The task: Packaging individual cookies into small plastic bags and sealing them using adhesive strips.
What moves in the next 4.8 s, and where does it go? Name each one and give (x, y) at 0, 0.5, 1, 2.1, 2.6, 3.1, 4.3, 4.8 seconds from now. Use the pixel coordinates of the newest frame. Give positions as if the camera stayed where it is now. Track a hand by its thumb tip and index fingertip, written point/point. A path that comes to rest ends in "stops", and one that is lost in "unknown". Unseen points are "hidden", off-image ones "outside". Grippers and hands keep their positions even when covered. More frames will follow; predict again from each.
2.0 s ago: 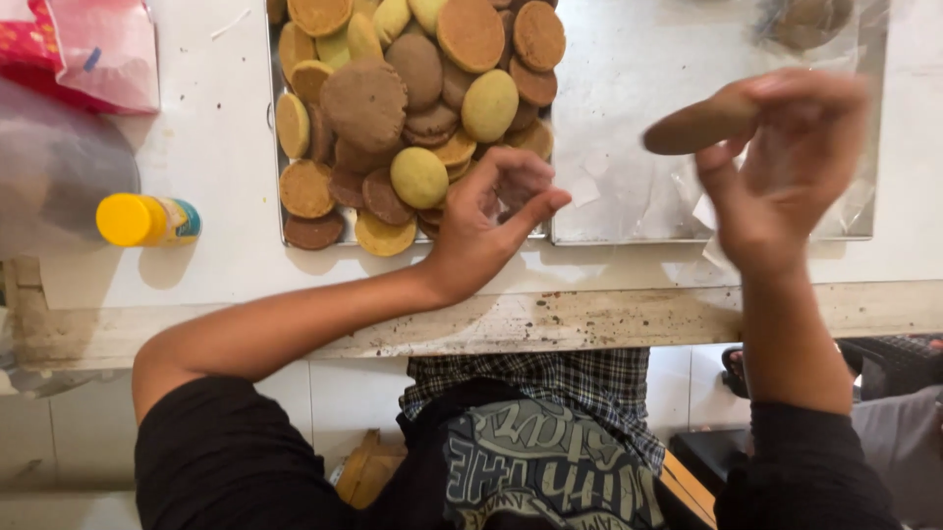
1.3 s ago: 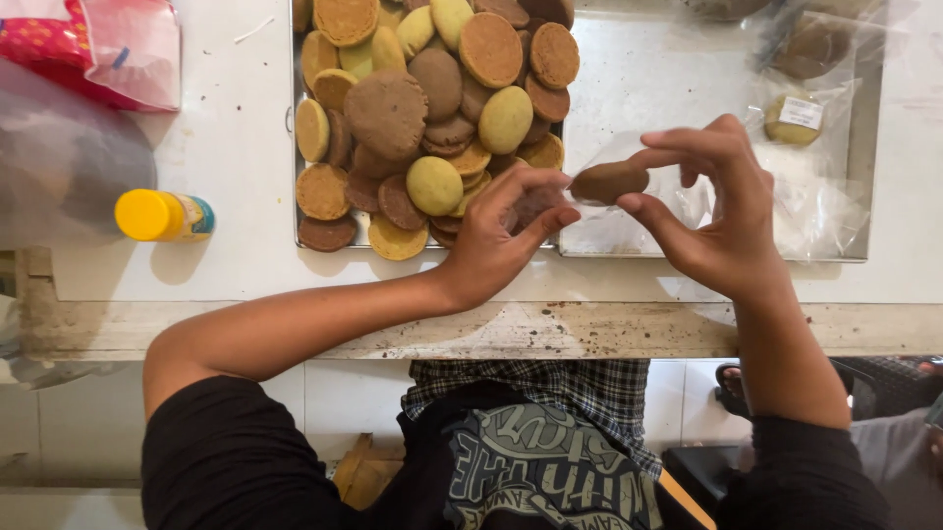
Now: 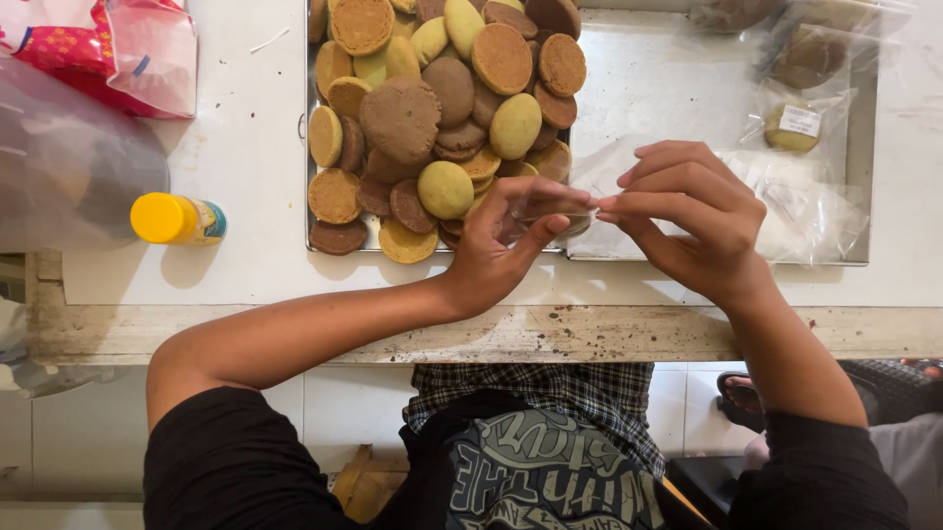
brown round cookie: (558, 211) (572, 216) (573, 217) (578, 220) (581, 220) stops
small clear plastic bag: (567, 209) (584, 209) (577, 213) (583, 215) stops
white printed paper label: hidden hidden hidden hidden hidden outside (637, 190) (603, 218)
left hand: (564, 221)/(564, 194) (586, 248)/(579, 185) (585, 247)/(578, 197) (581, 244)/(575, 198) (582, 246)/(574, 200) (585, 244)/(580, 196) (587, 241)/(588, 197) (588, 240)/(589, 195)
right hand: (598, 208)/(608, 203) (622, 204)/(627, 210) (620, 219)/(766, 90) unknown

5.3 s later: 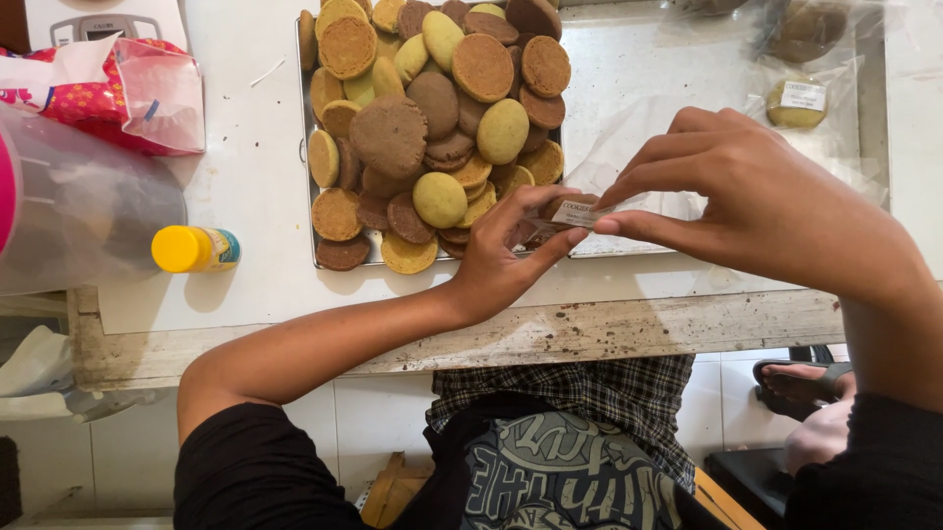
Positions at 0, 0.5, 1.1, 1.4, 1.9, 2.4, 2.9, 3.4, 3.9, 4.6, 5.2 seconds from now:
small clear plastic bag: (575, 206) (573, 206) (576, 204) (563, 193) (567, 191) (575, 194) (589, 203) (595, 201) (593, 201) (594, 209) (596, 202)
left hand: (578, 237)/(578, 195) (578, 240)/(570, 194) (579, 239)/(569, 192) (570, 231)/(558, 188) (571, 232)/(556, 174) (550, 219)/(558, 172) (557, 199)/(575, 170) (557, 182)/(582, 161) (540, 176)/(576, 180) (549, 185)/(555, 181) (533, 182)/(542, 195)
right hand: (606, 242)/(599, 216) (600, 252)/(587, 221) (601, 241)/(582, 168) (595, 212)/(627, 114) (590, 205)/(596, 185) (607, 196)/(611, 181) (618, 189)/(617, 179) (631, 190)/(628, 171) (637, 181)/(634, 176) (632, 185)/(637, 168) (646, 181)/(648, 185)

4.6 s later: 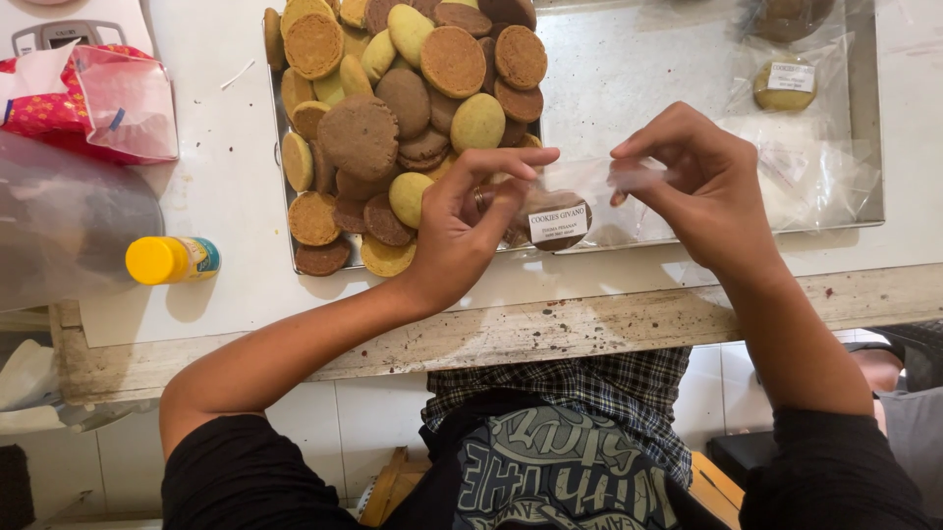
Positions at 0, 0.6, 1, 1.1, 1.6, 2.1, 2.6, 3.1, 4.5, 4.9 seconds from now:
brown round cookie: (557, 219) (559, 207) (561, 204) (563, 203) (567, 196) (566, 191) (573, 204) (555, 194) (564, 217) (566, 222)
small clear plastic bag: (573, 203) (574, 195) (574, 195) (574, 194) (575, 184) (578, 178) (573, 189) (564, 171) (584, 219) (588, 222)
white printed paper label: (557, 224) (564, 213) (568, 213) (568, 213) (574, 207) (571, 203) (574, 211) (556, 199) (558, 231) (560, 233)
left hand: (525, 180)/(529, 176) (507, 178)/(516, 191) (511, 181)/(524, 208) (504, 185)/(532, 199) (551, 208)/(547, 167) (547, 207)/(539, 164) (544, 207)/(531, 162) (551, 211)/(521, 154) (566, 243)/(544, 180) (566, 247)/(548, 190)
right hand: (613, 176)/(618, 158) (627, 171)/(628, 176) (614, 183)/(630, 180) (615, 178)/(627, 183) (632, 161)/(633, 164) (614, 184)/(613, 130) (623, 164)/(620, 152) (647, 154)/(628, 116) (806, 79)/(814, 44) (775, 106)/(787, 54)

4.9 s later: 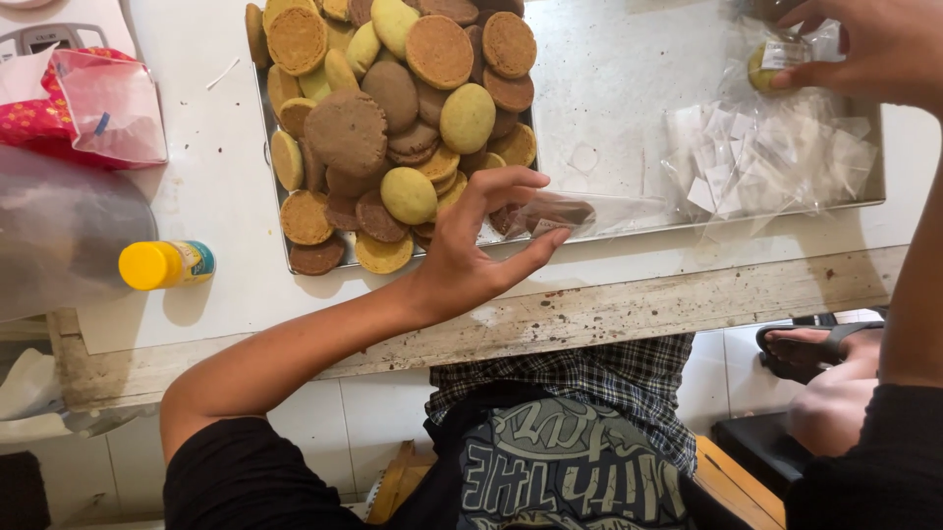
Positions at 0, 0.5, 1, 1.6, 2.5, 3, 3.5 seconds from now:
left hand: (559, 241)/(539, 183) (563, 246)/(545, 191) (563, 247)/(545, 193) (562, 250)/(545, 197) stops
right hand: (771, 87)/(782, 33) (768, 101)/(779, 40) (785, 100)/(795, 25) unknown

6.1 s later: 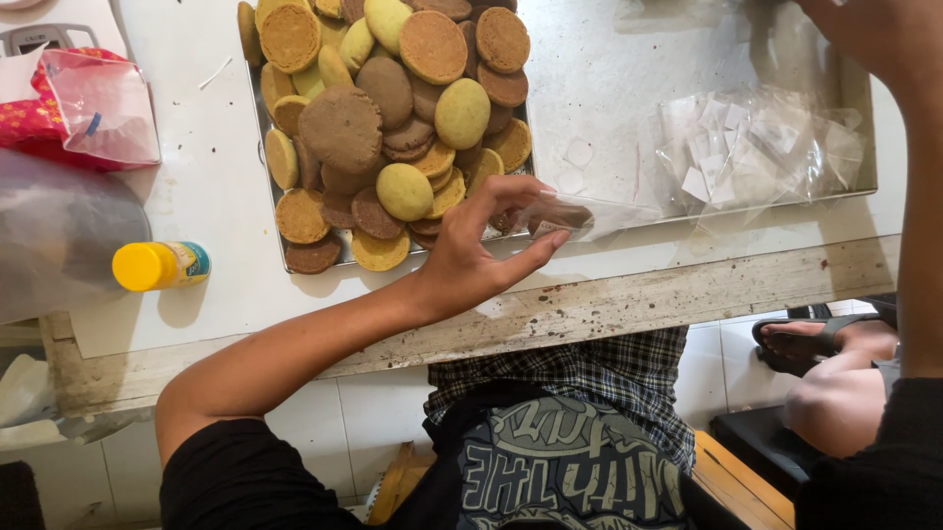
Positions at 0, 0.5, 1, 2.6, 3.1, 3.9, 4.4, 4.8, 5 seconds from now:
small clear plastic bag: hidden hidden hidden hidden hidden hidden (775, 134) (619, 265) (570, 236)
left hand: (556, 239)/(541, 193) (558, 242)/(543, 196) (562, 241)/(540, 182) (545, 255)/(510, 173) (544, 246)/(511, 171) (531, 260)/(517, 221) (537, 270)/(524, 238) (562, 259)/(559, 182) (569, 272)/(592, 210)

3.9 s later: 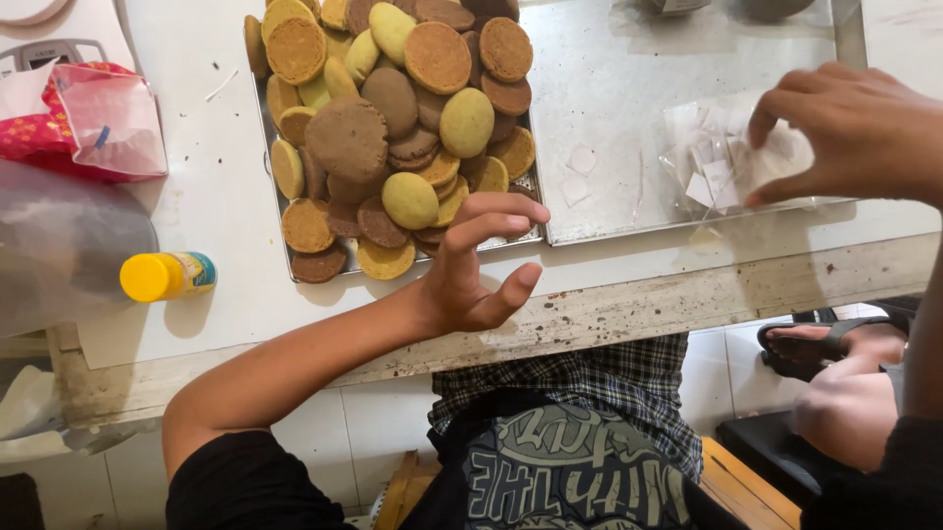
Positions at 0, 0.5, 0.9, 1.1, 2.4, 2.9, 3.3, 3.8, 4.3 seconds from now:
small clear plastic bag: hidden (773, 137) (620, 270) (570, 241) (586, 226) (589, 237) (568, 212) (516, 203) (514, 209)
left hand: (531, 266)/(517, 227) (537, 276)/(525, 244) (563, 264)/(558, 188) (570, 278)/(592, 215) (557, 230)/(560, 209) (556, 225)/(570, 207) (539, 210)/(561, 174) (535, 216)/(544, 195) (536, 215)/(541, 188)
right hand: (750, 208)/(757, 141) (779, 106)/(781, 94) (658, 209)/(651, 213) (598, 228)/(575, 221) (619, 218)/(621, 200) (616, 218)/(608, 209) (575, 197)/(584, 162) (534, 192)/(517, 183) (526, 191)/(518, 190)

